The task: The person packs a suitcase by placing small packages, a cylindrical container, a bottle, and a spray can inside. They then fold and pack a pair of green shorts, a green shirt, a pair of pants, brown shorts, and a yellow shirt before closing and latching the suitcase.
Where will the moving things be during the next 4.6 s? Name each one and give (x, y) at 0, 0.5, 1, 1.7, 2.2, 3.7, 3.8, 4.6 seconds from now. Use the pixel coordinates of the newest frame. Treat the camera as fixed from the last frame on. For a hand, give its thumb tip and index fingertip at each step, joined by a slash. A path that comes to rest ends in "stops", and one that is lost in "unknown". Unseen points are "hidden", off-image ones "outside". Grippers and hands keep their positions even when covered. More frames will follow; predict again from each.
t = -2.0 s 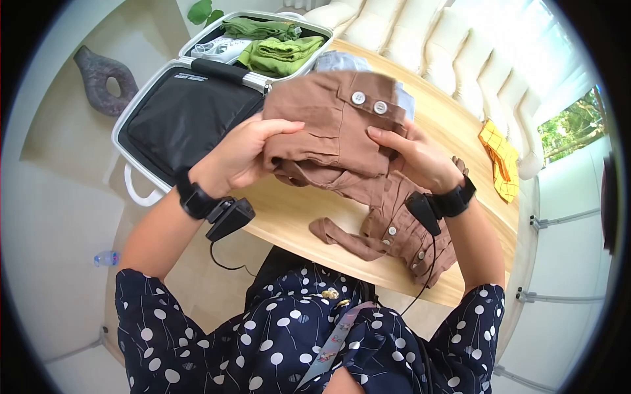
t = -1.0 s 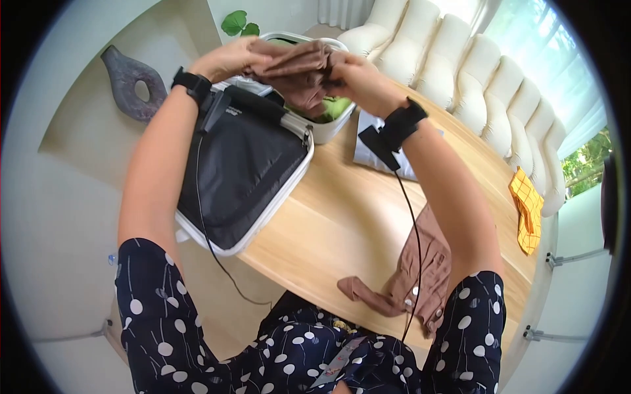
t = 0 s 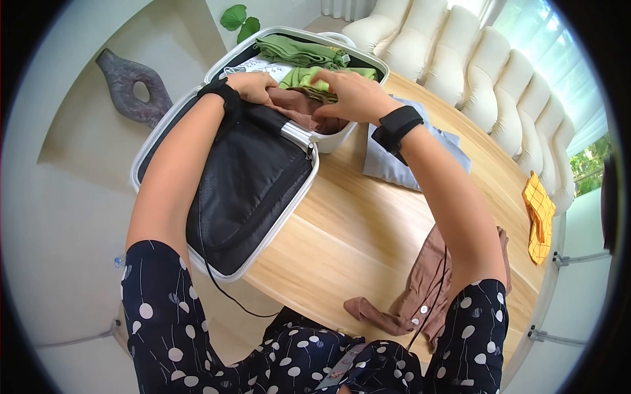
brown shorts with white buttons: (298, 106) (306, 112) (313, 109) (307, 112) stops
brown shorts with white buttons: (434, 278) (434, 278) (434, 278) (434, 278) (449, 275) (449, 268) (453, 264) (463, 238)
left hand: (273, 113)/(271, 96) (296, 117)/(285, 120) (325, 130)/(308, 130) (406, 316)/(421, 308) (399, 317)/(416, 313) (403, 293)/(417, 291) (413, 289)/(428, 287) (463, 219)/(460, 225)
right hand: (319, 108)/(322, 90) (316, 119)/(310, 103) (330, 125)/(316, 100) (474, 327)/(476, 324) (447, 357)/(458, 349) (457, 331)/(459, 319) (464, 323)/(465, 314) (533, 239)/(520, 227)

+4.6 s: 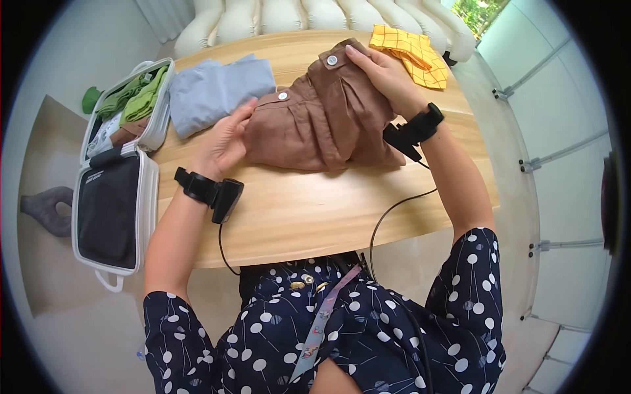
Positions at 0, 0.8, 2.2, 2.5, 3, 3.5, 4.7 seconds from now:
brown shorts with white buttons: (323, 118) (295, 55) (312, 89) (299, 45) (292, 150) (289, 150) (300, 68)
left hand: (252, 99)/(264, 106) (240, 0)/outside (264, 91)/(252, 55) (252, 58)/(248, 44) (246, 168)/(255, 163) (243, 144)/(234, 152) outside
right hand: (347, 52)/(337, 58) outside (286, 4)/outside (329, 56)/(313, 33) (333, 140)/(343, 136) (302, 135)/(324, 134) outside

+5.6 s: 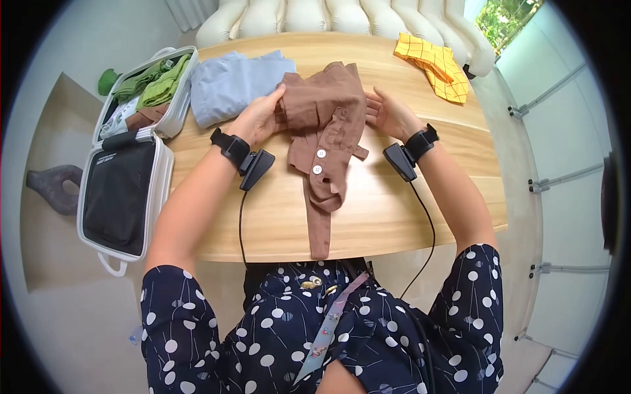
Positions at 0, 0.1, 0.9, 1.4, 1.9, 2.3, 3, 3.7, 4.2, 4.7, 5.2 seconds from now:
brown shorts with white buttons: (323, 118) (323, 121) (379, 59) (365, 54) (372, 51) (327, 125) (311, 144) (313, 146) (316, 142) (313, 145) (320, 149)
left hand: (283, 85)/(296, 93) (287, 85)/(300, 96) outside/(350, 8) (323, 22)/(326, 14) (320, 22)/(314, 20) (278, 102)/(277, 105) (296, 174)/(301, 157) (271, 130)/(293, 118) (335, 157)/(318, 135) (286, 118)/(284, 112) (316, 154)/(319, 138)
right hand: (373, 86)/(356, 95) (373, 88)/(352, 103) (436, 35)/(423, 30) (422, 36)/(412, 27) (451, 19)/(437, 15) (348, 75)/(351, 69) (341, 215)/(356, 209) (346, 211)/(356, 203) (350, 204)/(352, 193) (348, 134)/(342, 122) (327, 121)/(315, 111)

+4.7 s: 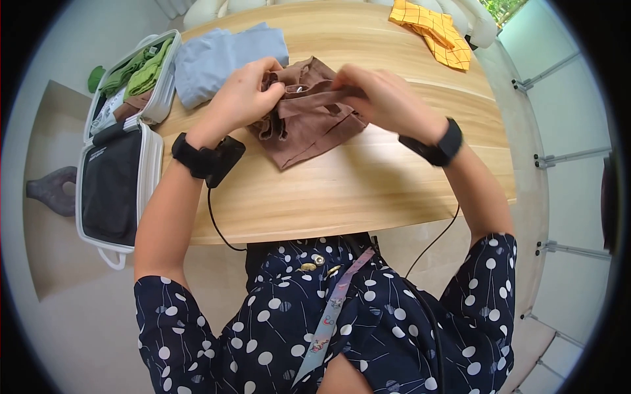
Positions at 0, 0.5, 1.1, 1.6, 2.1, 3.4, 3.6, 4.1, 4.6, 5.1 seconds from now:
brown shorts with white buttons: (311, 113) (318, 117) (309, 112) (274, 96) (168, 92) (134, 103) (143, 102) (146, 94) (148, 99) (144, 100)
left hand: (279, 86)/(277, 79) (314, 122)/(317, 105) (277, 99)/(255, 96) (265, 86)/(286, 91) (159, 79)/(188, 78) (115, 106)/(117, 98) (129, 109)/(130, 101) (140, 112)/(139, 105) (134, 118)/(135, 103) (131, 114)/(132, 102)
right hand: (349, 99)/(342, 87) (325, 87)/(312, 77) (319, 97)/(350, 95) (312, 103)/(308, 87) (225, 106)/(214, 79) (136, 99)/(139, 97) (145, 99)/(145, 94) (139, 125)/(141, 115) (297, 4)/outside (417, 43)/(425, 34)

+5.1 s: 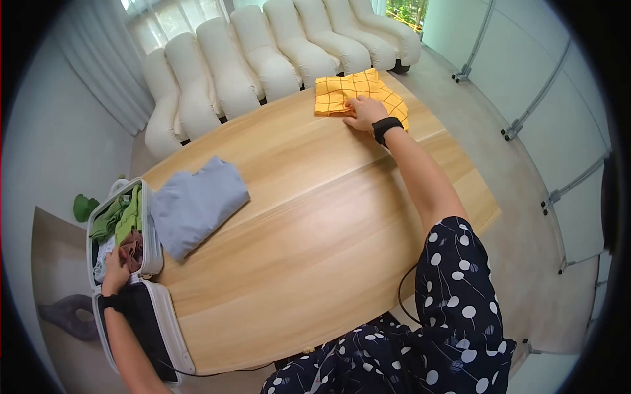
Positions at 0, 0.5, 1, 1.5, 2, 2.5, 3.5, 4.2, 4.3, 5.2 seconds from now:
brown shorts with white buttons: (131, 251) (120, 259) stops
yellow checked shirt: (360, 98) (338, 179) (320, 221) (300, 234) (288, 243) (276, 228) (286, 224) (241, 224) (238, 222) (242, 243)
left hand: (124, 266)/(122, 256) (185, 233)/(179, 218) (285, 252)/(294, 220) (191, 231)/(206, 225) (262, 276)/(280, 248) (121, 181)/(131, 168) (130, 191)/(114, 176) (156, 165)/(176, 151) (156, 159)/(176, 144) (45, 220)/(55, 196)
right hand: (348, 119)/(353, 103) (341, 199)/(338, 193) (361, 205)/(367, 185) (364, 187)/(362, 176) (343, 241)/(339, 231) (410, 33)/(390, 39) (284, 68)/(263, 90) (317, 224)/(307, 155) (307, 211)/(300, 150) (313, 136)/(284, 132)

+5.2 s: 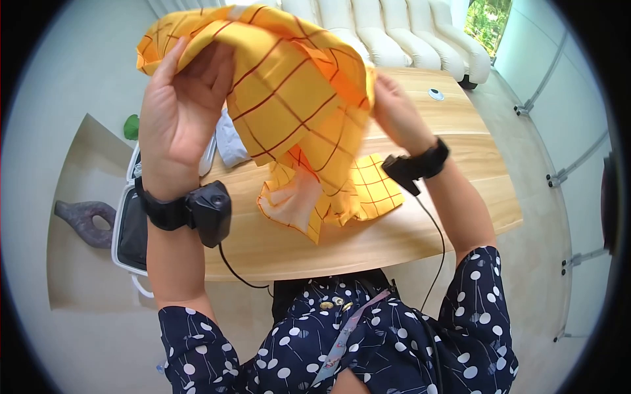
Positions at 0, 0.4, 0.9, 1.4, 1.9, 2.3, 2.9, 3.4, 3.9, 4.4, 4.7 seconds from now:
yellow checked shirt: (296, 113) (320, 171) (321, 175) (323, 178) (324, 121) (316, 127) (363, 89) (424, 82) (419, 105) (374, 60) (412, 77)
left hand: (172, 48)/(193, 35) (244, 149)/(238, 139) (280, 158)/(280, 146) (320, 154)/(317, 137) (247, 30)/(258, 37) outside/(299, 15) (311, 3)/(319, 2) (314, 42)/(324, 23) (367, 105)/(371, 104) (258, 50)/(252, 34) (337, 161)/(333, 144)
right hand: (362, 79)/(342, 73) (370, 135)/(376, 135) (374, 137)/(372, 137) (369, 125)/(366, 126) (372, 25)/(368, 27) (351, 26)/(360, 60) outside outside outside outside outside

